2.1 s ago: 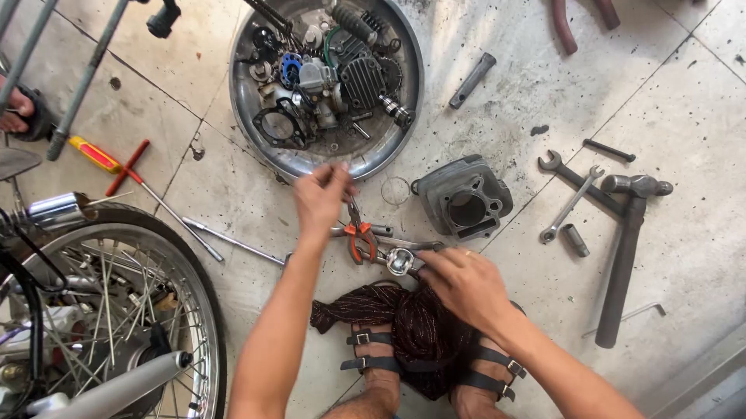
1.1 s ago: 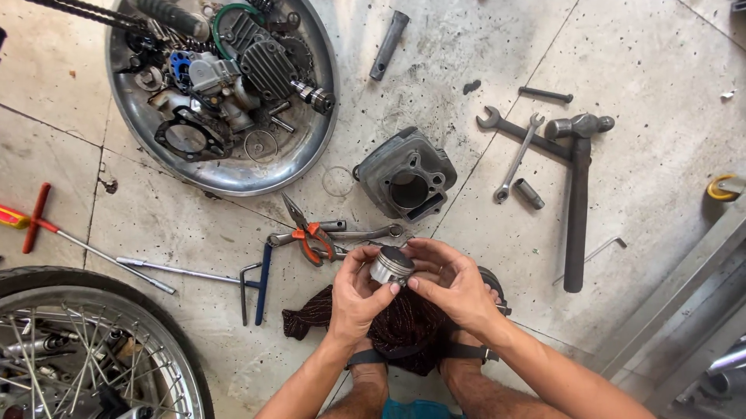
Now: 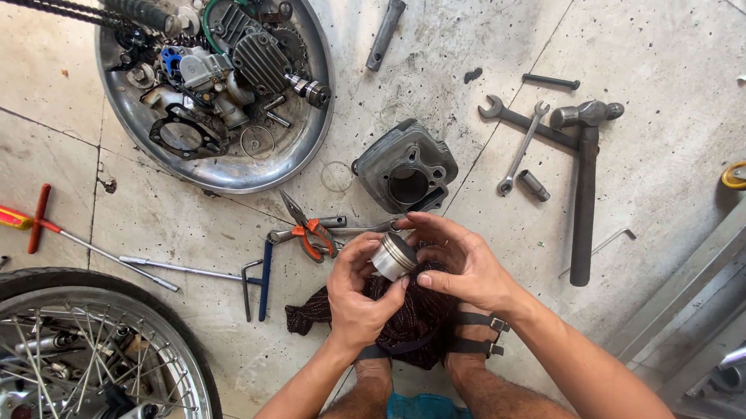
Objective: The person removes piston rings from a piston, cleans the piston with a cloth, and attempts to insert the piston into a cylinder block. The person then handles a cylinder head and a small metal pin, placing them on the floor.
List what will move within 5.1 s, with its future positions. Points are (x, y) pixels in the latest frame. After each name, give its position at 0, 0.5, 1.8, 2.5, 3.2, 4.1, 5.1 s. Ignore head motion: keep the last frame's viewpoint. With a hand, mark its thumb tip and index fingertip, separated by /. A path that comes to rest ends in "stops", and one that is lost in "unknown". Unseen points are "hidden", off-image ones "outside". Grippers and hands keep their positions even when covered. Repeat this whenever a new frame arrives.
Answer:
silver piston: (394, 257) (395, 256) (391, 258) (408, 275) (390, 252) stops
thin dark piston ring: hidden hidden hidden (418, 272) (425, 290) hidden hidden
left hand: (403, 285)/(377, 244) (399, 285)/(379, 237) (400, 290)/(373, 246) (402, 295)/(396, 270) (379, 259)/(382, 239) (397, 272)/(372, 242) (385, 273)/(369, 246)
right hand: (420, 284)/(409, 219) (421, 278)/(401, 234) (424, 256)/(409, 238) (430, 266)/(420, 237) (433, 280)/(414, 269) (404, 269)/(401, 243) (404, 273)/(402, 246)

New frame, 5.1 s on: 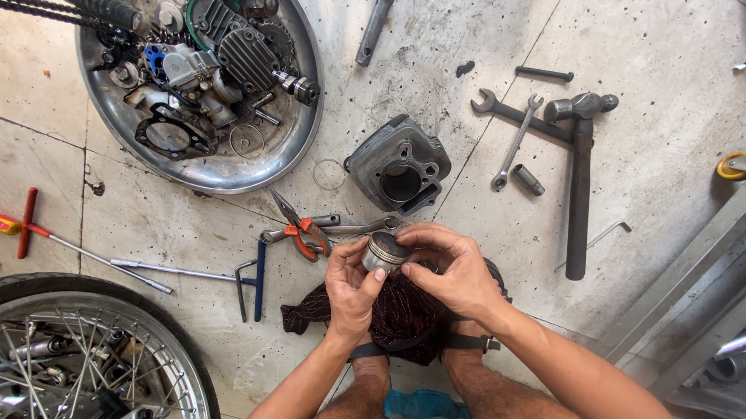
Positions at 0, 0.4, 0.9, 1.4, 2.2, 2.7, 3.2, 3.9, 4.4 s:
silver piston: (385, 253) (383, 256) (382, 249) (378, 253) (377, 252) (384, 257) (398, 265) (376, 250) (381, 251)
left hand: (382, 270)/(365, 242) (374, 269)/(365, 244) (376, 258)/(366, 227) (377, 263)/(363, 241) (383, 264)/(361, 243) (398, 278)/(372, 245) (401, 290)/(380, 231) (381, 259)/(363, 241) (390, 262)/(366, 244)
right hand: (401, 270)/(399, 243) (405, 266)/(400, 246) (402, 267)/(398, 243) (395, 269)/(391, 245) (396, 267)/(394, 245) (413, 253)/(405, 248) (420, 260)/(421, 217) (455, 280)/(457, 280) (405, 257)/(402, 256)

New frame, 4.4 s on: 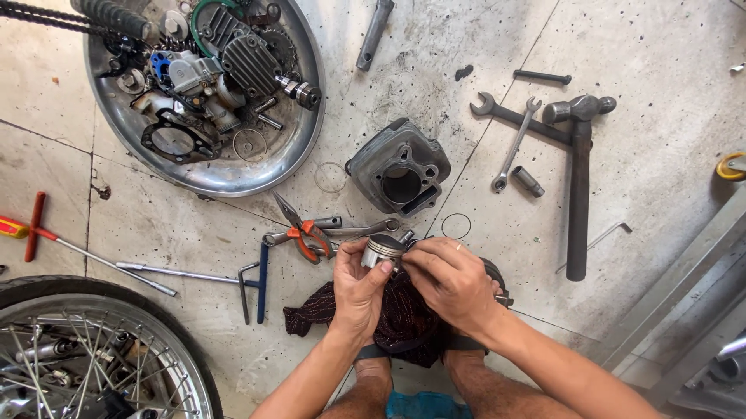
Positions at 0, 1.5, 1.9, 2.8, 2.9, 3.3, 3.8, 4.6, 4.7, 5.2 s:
silver piston: (382, 253) (384, 251) (384, 251) (401, 273) (404, 274) (408, 273) (403, 268) (385, 259) (384, 258) (417, 307)
thin silver piston ring: (417, 254) (417, 254) (417, 254) (417, 254) (417, 254) (417, 254) (417, 254) (433, 256) (470, 229) hidden
thin dark piston ring: hidden hidden hidden (413, 270) (416, 272) (417, 274) (460, 226) (460, 226) (460, 226) (453, 224)
left hand: (391, 263)/(368, 246) (391, 266)/(367, 244) (391, 272)/(365, 248) (411, 299)/(407, 263) (412, 299)/(409, 263) (407, 267)/(407, 254) (403, 272)/(402, 252) (394, 271)/(383, 247) (392, 269)/(380, 245) (415, 325)/(417, 294)
right hand: (406, 258)/(403, 257) (402, 266)/(403, 266) (400, 270)/(404, 262) (417, 264)/(415, 239) (418, 263)/(419, 237) (423, 266)/(418, 270) (476, 221)/(469, 202) (437, 250)/(439, 246) (463, 229)/(462, 227) (458, 226)/(466, 208)

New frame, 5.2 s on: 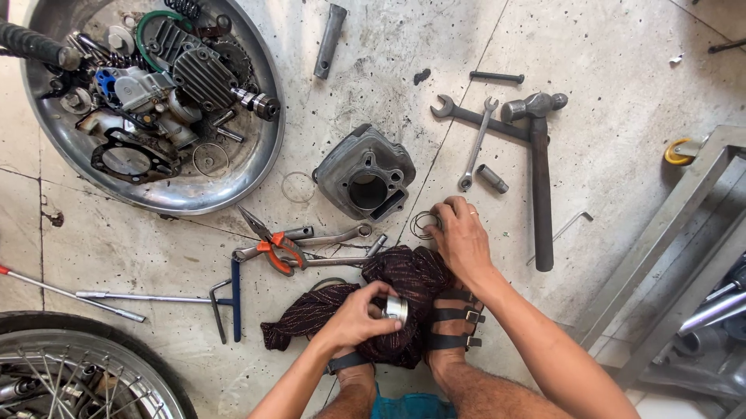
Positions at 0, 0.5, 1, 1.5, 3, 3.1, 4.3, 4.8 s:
silver piston: (395, 311) (396, 310) (396, 308) (396, 308) (397, 305) (396, 305) (396, 302) (384, 294)
left hand: (394, 329)/(395, 297) (395, 327)/(395, 298) (395, 325)/(395, 297) (400, 323)/(395, 295) (401, 320)/(396, 294) (400, 321)/(396, 294) (400, 318)/(395, 292) (389, 305)/(386, 281)
right hand: (430, 227)/(436, 208) (437, 222)/(440, 217) (442, 224)/(446, 221) (444, 229)/(446, 222) (447, 225)/(449, 220) (446, 230)/(444, 221) (444, 227)/(447, 219) (449, 224)/(448, 216)

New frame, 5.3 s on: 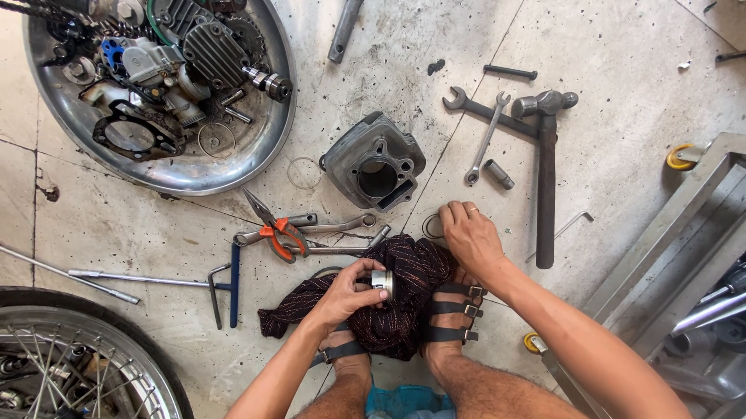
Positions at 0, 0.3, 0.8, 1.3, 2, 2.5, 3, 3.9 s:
silver piston: (382, 284) (381, 284) (389, 250) (399, 279) (397, 278) (394, 278) (391, 277) (347, 269)
dark maroon striped cloth: (394, 305) (394, 305) (394, 305) (394, 305) (394, 305) (394, 305) (394, 305) (373, 299)
thin dark piston ring: (436, 226) (434, 227) (435, 225) (436, 229) (442, 237) hidden hidden (197, 140)
left hand: (387, 294)/(383, 272) (388, 294)/(383, 271) (407, 263)/(399, 236) (412, 288)/(410, 251) (408, 289)/(408, 252) (407, 289)/(407, 252) (404, 288)/(404, 252) (362, 290)/(356, 253)
right hand: (448, 218)/(448, 211) (445, 214)/(446, 211) (442, 229)/(438, 215) (449, 234)/(436, 219) (458, 230)/(442, 226) (468, 236)/(442, 232) (464, 243)/(457, 227) (436, 262)/(444, 243)

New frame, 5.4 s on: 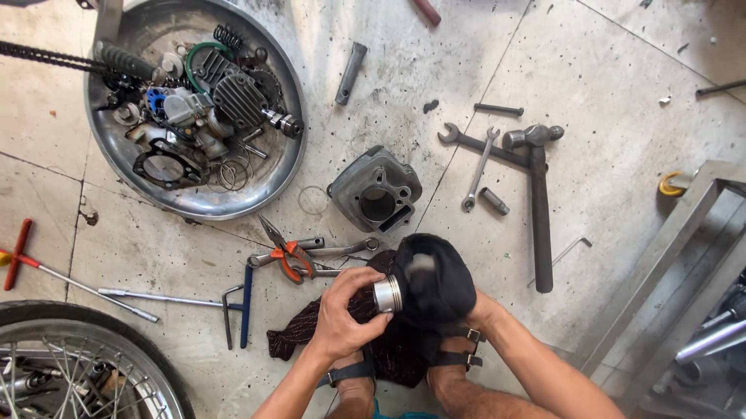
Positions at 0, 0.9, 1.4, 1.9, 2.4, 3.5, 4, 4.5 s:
silver piston: (387, 294) (395, 290) (382, 289) (390, 291) (377, 282) (380, 277) (398, 292) (401, 298)
dark maroon striped cloth: (422, 297) (407, 284) (400, 283) (407, 282) (399, 293) (418, 275) (415, 262) (415, 262)
left hand: (386, 319)/(383, 280) (391, 308)/(384, 266) (382, 305)/(379, 267) (387, 306)/(370, 272) (378, 300)/(363, 258) (382, 303)/(353, 251) (396, 306)/(372, 239) (371, 253)/(351, 222)
right hand: (416, 287)/(406, 275) (408, 270)/(400, 262) (391, 296)/(387, 290) (415, 266)/(413, 266) (399, 300)/(397, 298) (501, 250)/(497, 222) (412, 314)/(396, 279) (429, 304)/(414, 280)

